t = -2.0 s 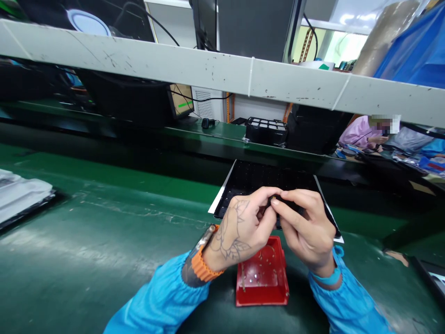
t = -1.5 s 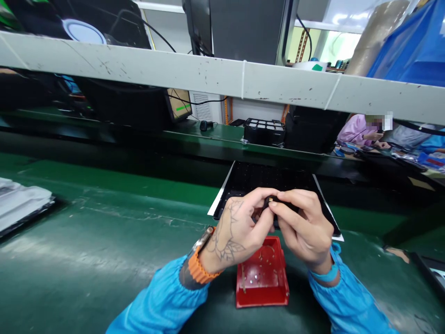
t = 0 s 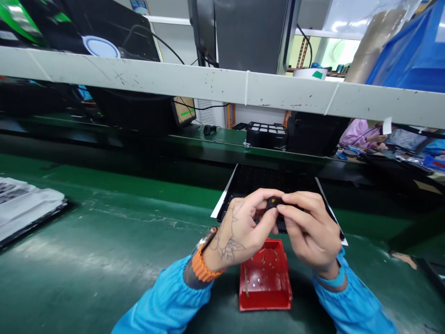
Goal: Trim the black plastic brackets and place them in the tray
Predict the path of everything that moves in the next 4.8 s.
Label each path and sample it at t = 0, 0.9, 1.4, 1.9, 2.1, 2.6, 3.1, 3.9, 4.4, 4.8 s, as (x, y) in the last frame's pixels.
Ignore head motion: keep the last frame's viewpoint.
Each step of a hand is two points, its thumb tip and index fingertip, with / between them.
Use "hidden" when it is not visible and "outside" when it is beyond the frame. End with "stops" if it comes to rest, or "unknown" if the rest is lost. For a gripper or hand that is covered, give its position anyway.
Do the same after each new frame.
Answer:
black plastic bracket with gold contacts: (274, 203) (268, 190) (271, 192) (269, 193) (270, 193) (269, 192) (270, 194) (281, 198) (282, 201) (282, 206)
left hand: (277, 210)/(285, 198) (265, 191)/(265, 178) (266, 190)/(266, 182) (265, 190)/(265, 182) (265, 190)/(266, 182) (264, 190)/(265, 183) (267, 192)/(267, 185) (272, 203)/(279, 187) (272, 202)/(281, 192) (270, 199)/(277, 196)
right hand: (287, 215)/(276, 212) (282, 250)/(282, 259) (290, 216)/(286, 218) (288, 203)/(277, 189) (290, 203)/(278, 187) (293, 204)/(283, 196) (291, 203)/(279, 185) (277, 213)/(266, 199) (276, 214)/(269, 193) (283, 214)/(280, 190)

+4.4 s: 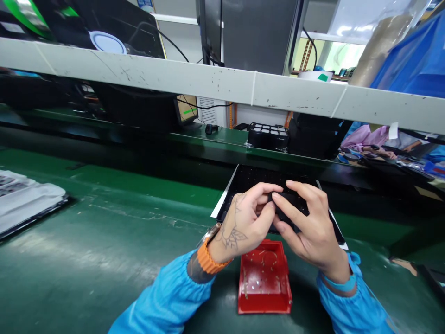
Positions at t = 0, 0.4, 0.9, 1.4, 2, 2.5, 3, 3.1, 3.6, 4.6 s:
black plastic bracket with gold contacts: (286, 203) (285, 208) (284, 210) (281, 204) (275, 197) (270, 198) (268, 198) (269, 200) (272, 202) (277, 209)
left hand: (275, 204)/(284, 194) (274, 201)/(280, 198) (275, 198)/(277, 199) (276, 199)/(278, 193) (276, 196)/(274, 186) (276, 198)/(277, 188) (278, 199)/(275, 193) (279, 201)/(276, 194) (281, 203)/(278, 193) (280, 208)/(284, 203)
right hand: (279, 217)/(272, 195) (286, 217)/(285, 193) (287, 216)/(283, 200) (293, 208)/(293, 191) (294, 206)/(286, 195) (290, 209)/(278, 191) (287, 210)/(277, 191) (287, 211)/(277, 191) (292, 212)/(285, 193) (287, 203)/(283, 204)

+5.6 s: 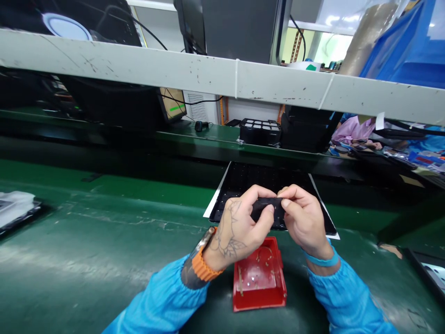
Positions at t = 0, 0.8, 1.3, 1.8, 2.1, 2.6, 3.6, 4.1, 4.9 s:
black plastic bracket with gold contacts: (269, 205) (271, 205) (274, 208) (267, 205) (263, 205) (259, 200) (271, 207) stops
left hand: (268, 206)/(274, 201) (272, 205)/(275, 200) (274, 209)/(277, 202) (271, 205)/(273, 200) (265, 201)/(262, 192) (265, 200)/(259, 180) (269, 213)/(280, 202) stops
right hand: (278, 200)/(276, 204) (280, 195)/(279, 199) (284, 199)/(282, 204) (279, 196)/(276, 202) (275, 203)/(270, 204) (271, 207)/(270, 215) (278, 205)/(276, 210) stops

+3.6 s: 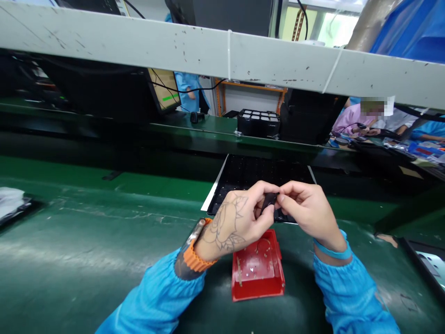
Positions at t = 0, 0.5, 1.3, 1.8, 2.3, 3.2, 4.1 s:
right hand: (277, 198)/(274, 203) (278, 197)/(276, 203) (277, 199)/(275, 204) (278, 201)/(280, 205) (277, 199)/(276, 204) (280, 206)/(283, 211) (278, 195)/(274, 200)

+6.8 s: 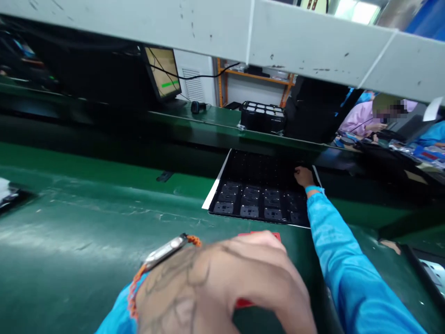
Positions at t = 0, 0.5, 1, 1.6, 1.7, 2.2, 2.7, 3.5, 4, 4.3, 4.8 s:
black plastic bracket with gold contacts: (165, 176) (165, 176) (166, 174) (275, 201) (273, 199) (267, 207) (271, 214) (270, 213) (264, 206) (267, 213) (266, 211)

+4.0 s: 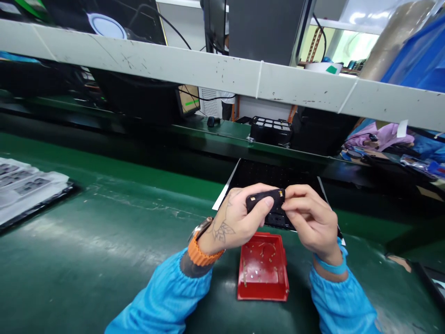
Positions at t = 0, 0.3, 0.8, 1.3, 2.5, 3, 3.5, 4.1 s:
black plastic bracket with gold contacts: (265, 200) (267, 205) (266, 203) (268, 203) (275, 207) (275, 208) (271, 209) (271, 210)
left hand: (275, 199)/(282, 198) (276, 203)/(283, 202) (274, 202)/(282, 197) (275, 202)/(278, 200) (281, 215)/(286, 205) (279, 215)/(284, 208) (273, 211)/(277, 218) (275, 210)/(276, 219)
right hand: (286, 207)/(280, 212) (294, 217)/(288, 218) (291, 209)/(278, 200) (292, 226)/(286, 232) unknown

